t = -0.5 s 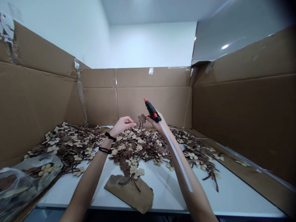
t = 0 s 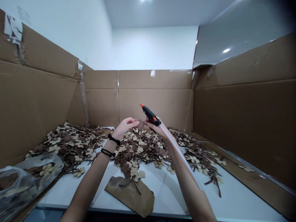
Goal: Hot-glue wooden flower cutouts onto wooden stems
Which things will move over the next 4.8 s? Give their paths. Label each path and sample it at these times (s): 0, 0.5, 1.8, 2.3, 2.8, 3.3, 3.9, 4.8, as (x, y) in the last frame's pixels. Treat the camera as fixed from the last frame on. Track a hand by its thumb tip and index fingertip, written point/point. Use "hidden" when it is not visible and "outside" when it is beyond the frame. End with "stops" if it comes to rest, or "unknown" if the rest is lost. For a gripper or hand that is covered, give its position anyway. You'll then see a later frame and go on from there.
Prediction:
black and orange hot glue gun: (153, 114) (152, 114) (158, 112) (172, 108) (169, 108) (157, 118) (156, 119) (156, 115)
left hand: (140, 122)/(136, 125) (141, 120)/(137, 124) (128, 129)/(126, 132) (133, 138)/(133, 138) (142, 136)/(140, 138) (137, 120)/(138, 122) (139, 119)/(142, 121) (135, 121)/(135, 126)

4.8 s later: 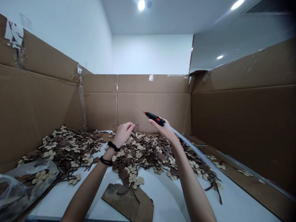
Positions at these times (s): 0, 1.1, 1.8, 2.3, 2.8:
brown wooden flower with stem: (136, 127) (142, 128) (140, 128) stops
left hand: (134, 125)/(134, 130) (135, 151)/(132, 151) (136, 128)/(133, 128) (138, 127)/(136, 127) (137, 125)/(135, 126)
right hand: (150, 121)/(153, 125) (145, 126)/(149, 124) (143, 126)/(146, 125) (142, 125)/(146, 124) (140, 125)/(142, 124)

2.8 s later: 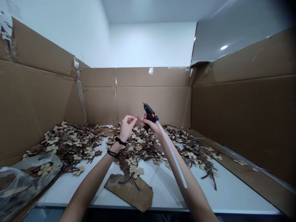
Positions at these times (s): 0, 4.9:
black and orange hot glue gun: (150, 112) (176, 102)
right hand: (140, 119)/(141, 118) (165, 106)/(166, 108)

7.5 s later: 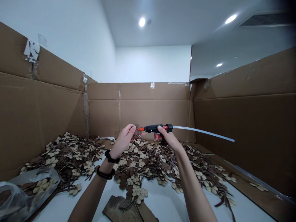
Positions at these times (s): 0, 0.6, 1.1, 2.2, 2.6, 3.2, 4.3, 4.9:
black and orange hot glue gun: (157, 129) (155, 128) (155, 126) (158, 122) (158, 122) (154, 122) (152, 124) (151, 124)
brown wooden flower with stem: (137, 129) (136, 128) (135, 126) (145, 131) (144, 131) (142, 131) stops
right hand: (157, 125)/(157, 138) (156, 124)/(157, 137) (154, 123)/(157, 135) (149, 129)/(154, 128) (150, 129)/(154, 128) (146, 129)/(150, 128) (144, 129)/(148, 128) (142, 132)/(148, 129)

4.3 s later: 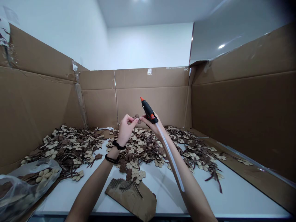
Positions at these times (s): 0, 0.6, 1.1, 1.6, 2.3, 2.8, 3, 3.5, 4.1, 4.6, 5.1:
black and orange hot glue gun: (148, 111) (147, 112) (165, 105) (170, 104) (167, 105) (161, 106) (159, 108) (154, 115) (152, 117) stops
brown wooden flower with stem: (137, 118) (137, 119) (87, 117) hidden hidden hidden hidden hidden hidden hidden hidden
brown wooden flower with stem: hidden hidden hidden hidden hidden hidden (141, 130) (134, 117) stops
left hand: (138, 118)/(133, 122) (139, 119)/(138, 121) (91, 120)/(96, 118) (137, 142)/(137, 144) (142, 144)/(142, 145) (142, 139)/(143, 140) (139, 129)/(141, 128) (133, 116)/(135, 119) stops
right hand: (140, 117)/(144, 116) (139, 120)/(144, 117) (155, 111)/(159, 111) (159, 110)/(163, 109) (158, 107)/(160, 108) (153, 108)/(154, 113) (152, 109)/(153, 115) (153, 114)/(152, 121) (151, 114)/(151, 125) (152, 112)/(153, 123) (151, 112)/(153, 123)

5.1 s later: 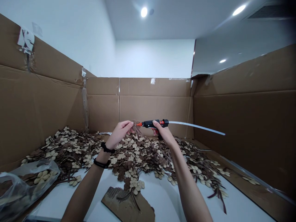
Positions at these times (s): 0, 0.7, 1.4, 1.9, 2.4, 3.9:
black and orange hot glue gun: (154, 124) (151, 122) (157, 120) (158, 118) (158, 118) (153, 120)
brown wooden flower with stem: (135, 125) (140, 132) (145, 130) (144, 125) (145, 125) (140, 126)
left hand: (135, 122)/(137, 128) (140, 130)/(139, 136) (140, 140)/(142, 142) (139, 153)/(138, 154) (141, 144)/(140, 147) (139, 127)/(136, 128)
right hand: (153, 120)/(155, 131) (145, 129)/(148, 129) (149, 127)/(152, 125) (150, 123)/(153, 122) (149, 123)/(153, 122) (144, 129)/(147, 123)

